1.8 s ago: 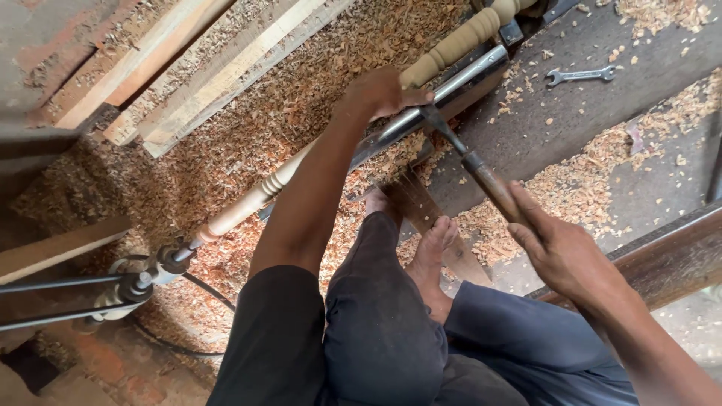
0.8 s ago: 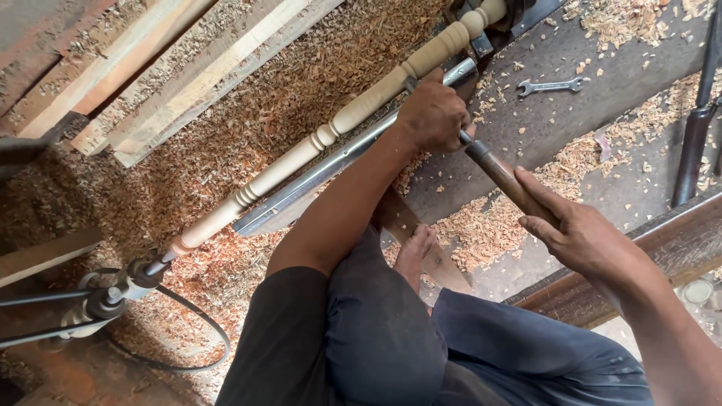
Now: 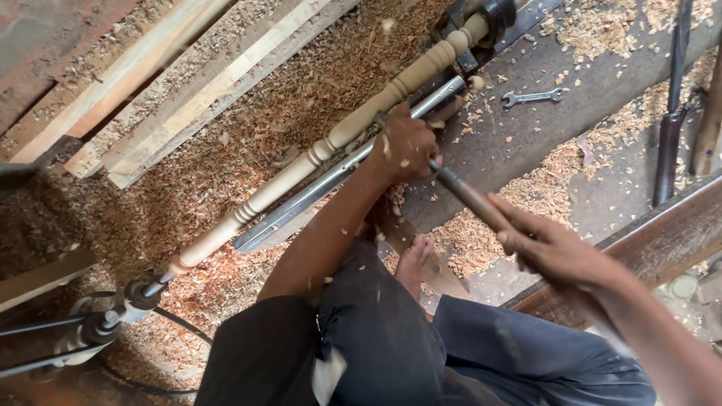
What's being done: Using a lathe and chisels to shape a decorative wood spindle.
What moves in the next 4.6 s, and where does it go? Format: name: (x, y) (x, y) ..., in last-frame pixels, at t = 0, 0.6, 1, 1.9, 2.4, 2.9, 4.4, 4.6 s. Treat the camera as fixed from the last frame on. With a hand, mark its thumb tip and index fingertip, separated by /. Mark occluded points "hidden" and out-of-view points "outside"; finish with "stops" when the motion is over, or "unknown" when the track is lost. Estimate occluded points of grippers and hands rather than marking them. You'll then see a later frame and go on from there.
narrow chisel with reddish-brown handle: (487, 212) (495, 220) (498, 213) (475, 230) (477, 220) (483, 249) (451, 231) (439, 235)
left hand: (442, 160)/(430, 168) (442, 163)/(421, 168) (436, 156)/(423, 164) (424, 164)/(421, 172) (424, 166)/(421, 170) (413, 183)/(406, 144) (382, 141)/(355, 140) (371, 145)/(345, 146)
right hand: (499, 240)/(491, 206) (496, 238)/(490, 200) (504, 240)/(497, 197) (487, 268)/(480, 217) (494, 271)/(490, 207) (476, 277)/(472, 222) (461, 255)/(460, 216) (446, 260)/(449, 222)

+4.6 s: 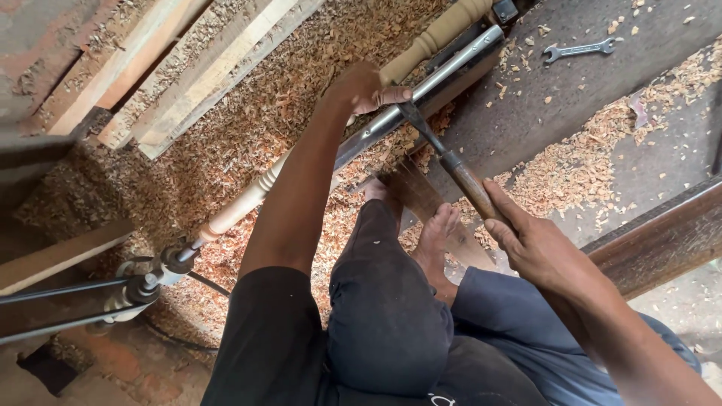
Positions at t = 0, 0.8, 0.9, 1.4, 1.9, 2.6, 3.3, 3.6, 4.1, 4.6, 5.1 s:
narrow chisel with reddish-brown handle: (478, 196) (499, 191) (501, 190) (503, 190) (503, 189) (532, 219) (545, 196) (546, 194) (492, 199) stops
left hand: (409, 96)/(382, 98) (486, 135)/(468, 131) (483, 132)/(464, 130) (474, 127)/(463, 129) (469, 125)/(461, 128) (460, 129)/(451, 131) (482, 114)/(460, 125) (479, 111)/(458, 124) (463, 125)/(455, 136) stops
right hand: (484, 222)/(491, 182) (509, 242)/(515, 190) (513, 239)/(517, 188) (509, 242)/(517, 182) (512, 245)/(520, 179) (517, 248)/(521, 182) (539, 217)/(533, 168) (537, 213)/(533, 164) (503, 249)/(505, 195) (499, 253)/(508, 194) (492, 254)/(505, 194)

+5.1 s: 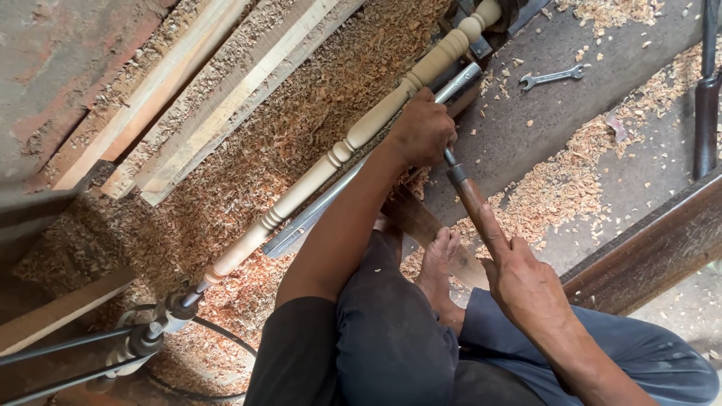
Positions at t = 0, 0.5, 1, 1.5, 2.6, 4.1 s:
narrow chisel with reddish-brown handle: (476, 211) (477, 208) (503, 235) (479, 213) (479, 209) (495, 250)
left hand: (442, 145)/(438, 153) (436, 148)/(435, 155) (429, 151)/(428, 157) (446, 150)/(438, 159) (439, 148)/(438, 155) (418, 192)/(418, 188)
right hand: (486, 265)/(490, 205) (489, 268)/(492, 199) (488, 273)/(501, 204) (493, 267)/(493, 212) (493, 268)/(494, 206) (493, 284)/(494, 236)

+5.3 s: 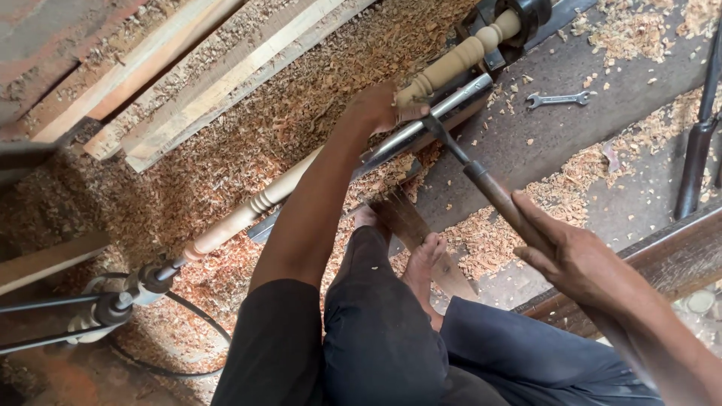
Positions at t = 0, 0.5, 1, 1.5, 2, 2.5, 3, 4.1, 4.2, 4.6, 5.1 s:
narrow chisel with reddish-brown handle: (508, 209) (482, 215) (484, 205) (486, 202) (481, 235) (440, 238) (436, 240) (493, 224) (490, 222) (491, 210) (485, 214)
left hand: (432, 113)/(402, 113) (442, 168)/(420, 173) (420, 158)/(419, 170) (417, 158)/(416, 168) (420, 172)/(415, 173) (412, 174)/(412, 178) (408, 167)/(405, 172) (437, 164)/(415, 172) (428, 164)/(414, 172) (415, 160)/(410, 169) (426, 168)/(417, 169)
right hand: (513, 254)/(514, 197) (500, 233)/(493, 205) (502, 227)/(495, 194) (505, 223)/(498, 188) (484, 255)/(483, 217) (451, 286)/(456, 235) (447, 291)/(455, 234) (499, 233)/(491, 208) (495, 229)/(488, 205) (500, 227)/(493, 193) (506, 239)/(498, 203)

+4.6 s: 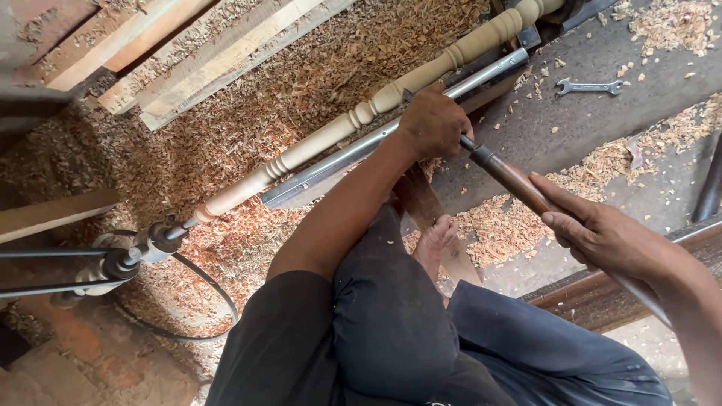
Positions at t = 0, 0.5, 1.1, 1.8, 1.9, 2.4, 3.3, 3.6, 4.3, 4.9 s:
narrow chisel with reddish-brown handle: (530, 197) (523, 200) (530, 204) (447, 238) (446, 239) (464, 260) (466, 228) (464, 226) (467, 225) (475, 238)
left hand: (453, 137)/(448, 145) (465, 146)/(456, 146) (455, 135)/(447, 146) (427, 164)/(425, 163) (425, 163)/(423, 162) (422, 155)/(416, 156) (441, 149)/(440, 155) (443, 147)/(442, 153) (435, 148)/(434, 155) (442, 159)/(443, 159)
right hand: (539, 215)/(535, 180) (543, 229)/(537, 191) (545, 206)/(522, 197) (455, 278)/(467, 224) (454, 276)/(466, 224) (473, 268)/(472, 224) (475, 285)/(485, 229) (472, 286)/(484, 227) (479, 286)/(491, 220) (491, 266)/(489, 227)

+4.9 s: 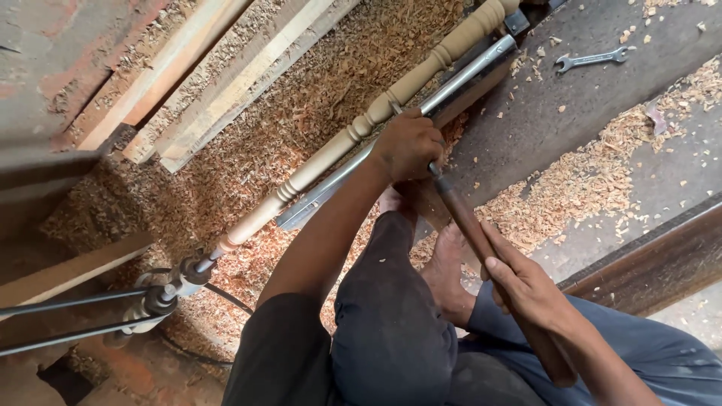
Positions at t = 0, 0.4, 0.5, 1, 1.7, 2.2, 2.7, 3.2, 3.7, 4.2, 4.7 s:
narrow chisel with reddish-brown handle: (476, 237) (519, 239) (522, 212) (526, 148) (526, 191) stops
wide flat chisel with long brown handle: hidden hidden hidden outside outside (674, 71) (511, 192) (514, 178) (512, 184) (503, 193) (499, 192)
left hand: (431, 164)/(431, 164) (433, 159)/(423, 159) (440, 156)/(435, 162) (333, 102)/(323, 88) (328, 122)/(313, 102) (450, 134)/(465, 123) (457, 144)/(453, 148) (442, 147)/(439, 142) stops
right hand: (490, 262)/(486, 224) (525, 232)/(503, 215) (511, 210)/(500, 193) (501, 139)/(509, 130) outside unknown

